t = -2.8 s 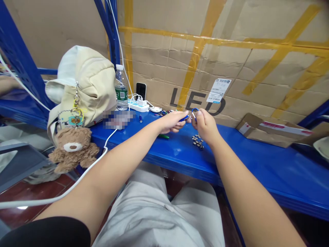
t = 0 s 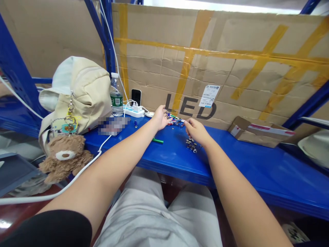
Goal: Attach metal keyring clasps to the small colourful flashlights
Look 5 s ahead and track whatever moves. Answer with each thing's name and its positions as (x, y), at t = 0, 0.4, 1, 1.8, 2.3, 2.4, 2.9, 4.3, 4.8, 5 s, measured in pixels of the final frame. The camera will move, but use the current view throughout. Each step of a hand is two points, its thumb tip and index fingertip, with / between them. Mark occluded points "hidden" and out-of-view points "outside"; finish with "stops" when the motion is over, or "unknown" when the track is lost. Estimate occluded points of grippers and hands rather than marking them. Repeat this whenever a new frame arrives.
purple mini flashlight: hidden hidden (156, 129) (162, 129) (165, 128) (166, 128) (168, 129) stops
left hand: (166, 104)/(170, 106) (166, 119)/(166, 120) (154, 132)/(154, 130) (163, 133)/(164, 128) (166, 133)/(166, 129) (166, 134)/(167, 129) (167, 134)/(168, 131) (168, 135)/(168, 132) (170, 135)/(168, 132) (171, 135)/(169, 132)
right hand: (183, 121)/(185, 125) (181, 127)/(184, 131) (176, 131)/(170, 128) (180, 133)/(176, 131) (181, 135)/(177, 133) (182, 135)/(177, 133) (179, 136)/(179, 136) (181, 135)/(182, 134) (179, 137)/(180, 138) (179, 137)/(178, 137)

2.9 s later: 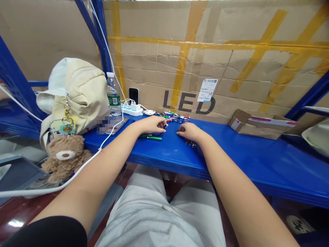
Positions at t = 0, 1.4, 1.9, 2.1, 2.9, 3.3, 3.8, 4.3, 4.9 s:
right hand: (178, 132)/(177, 133) (179, 131)/(180, 131) (177, 134)/(178, 135) (177, 134)/(177, 134) (172, 126)/(169, 124) (179, 128)/(177, 127) (186, 137)/(186, 138) (172, 126)/(170, 125) (173, 125)/(169, 126)

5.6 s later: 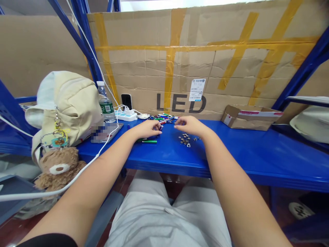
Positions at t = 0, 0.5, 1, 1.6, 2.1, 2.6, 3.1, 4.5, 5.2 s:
purple mini flashlight: (160, 128) (161, 128) (163, 130) (165, 130) (165, 130) (165, 130) (165, 128) (169, 132) (171, 127)
left hand: (162, 133)/(160, 131) (161, 134)/(160, 131) (162, 135)/(163, 132) (164, 136)/(165, 133) (164, 136)/(165, 132) (166, 136)/(166, 133) (165, 134)/(166, 131) (167, 135)/(170, 133) (170, 128)/(173, 126)
right hand: (176, 128)/(175, 127) (180, 137)/(179, 138) (172, 129)/(173, 131) (175, 132)/(176, 130) (177, 139)/(178, 139) (166, 130)/(167, 128) (185, 144)/(190, 146) (173, 131)/(173, 126) (174, 128)/(178, 125)

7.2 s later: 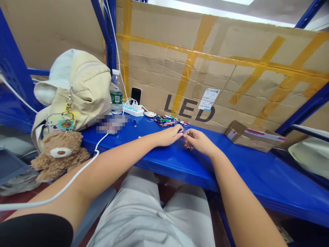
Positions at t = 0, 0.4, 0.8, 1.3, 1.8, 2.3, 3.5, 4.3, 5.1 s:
purple mini flashlight: (180, 132) (178, 129) (175, 124) (176, 129) (178, 133) (178, 131) (171, 122) hidden hidden
purple cap with keyring clasp: hidden hidden (186, 144) (184, 146) (184, 139) (182, 136) hidden hidden hidden
green mini flashlight: hidden hidden hidden hidden hidden hidden hidden (159, 128) (178, 137)
left hand: (182, 134)/(183, 132) (181, 131)/(178, 133) (177, 126)/(178, 128) (179, 131)/(178, 134) (183, 137)/(176, 139) (182, 133)/(175, 135) (173, 126)/(173, 115) (159, 133)/(159, 131) (179, 144)/(179, 140)
right hand: (181, 136)/(184, 138) (186, 133)/(184, 133) (190, 142)/(180, 139) (184, 144)/(185, 146) (184, 135)/(185, 138) (181, 140)/(182, 141) (188, 134)/(190, 139) (190, 146)/(189, 147) (181, 138)/(180, 137)

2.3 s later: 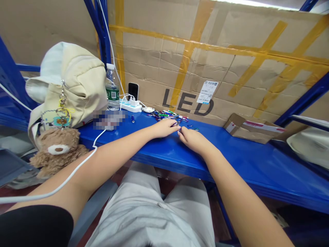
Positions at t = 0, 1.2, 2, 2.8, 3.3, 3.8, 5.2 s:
purple mini flashlight: (175, 125) (168, 116) hidden hidden hidden hidden hidden
green mini flashlight: hidden hidden (156, 122) (175, 131) stops
left hand: (180, 127)/(173, 129) (171, 120)/(170, 109) (157, 128)/(157, 125) (176, 137)/(176, 134) stops
right hand: (179, 134)/(180, 135) (185, 128)/(187, 133) (188, 140)/(187, 140) (178, 132)/(178, 131) (193, 126)/(193, 126) (186, 133)/(187, 134) (186, 132)/(186, 132)

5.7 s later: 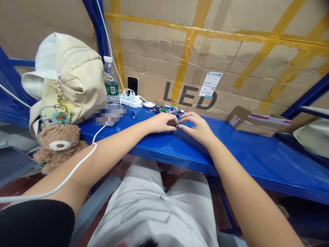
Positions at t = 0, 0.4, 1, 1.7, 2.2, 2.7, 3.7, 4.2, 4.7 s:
green mini flashlight: (176, 126) (177, 124) (179, 126) (179, 124) (182, 120) (170, 116) (172, 116) (174, 119) (176, 122)
green cap with keyring clasp: hidden hidden hidden hidden hidden (207, 127) (180, 123) (180, 125) (182, 121)
left hand: (176, 130)/(177, 127) (176, 130)/(177, 126) (177, 130)/(180, 128) (179, 128)/(181, 128) (180, 122)/(181, 121) (174, 119)/(174, 118) (179, 117)/(173, 121) (180, 120)/(174, 125) (180, 128)/(179, 129)
right hand: (180, 126)/(179, 124) (197, 131)/(199, 132) (185, 123)/(186, 125) (185, 122)/(185, 123) (184, 118)/(187, 123) (206, 126)/(207, 128) (182, 126)/(181, 127) (180, 125)/(183, 127) (181, 123)/(183, 127)

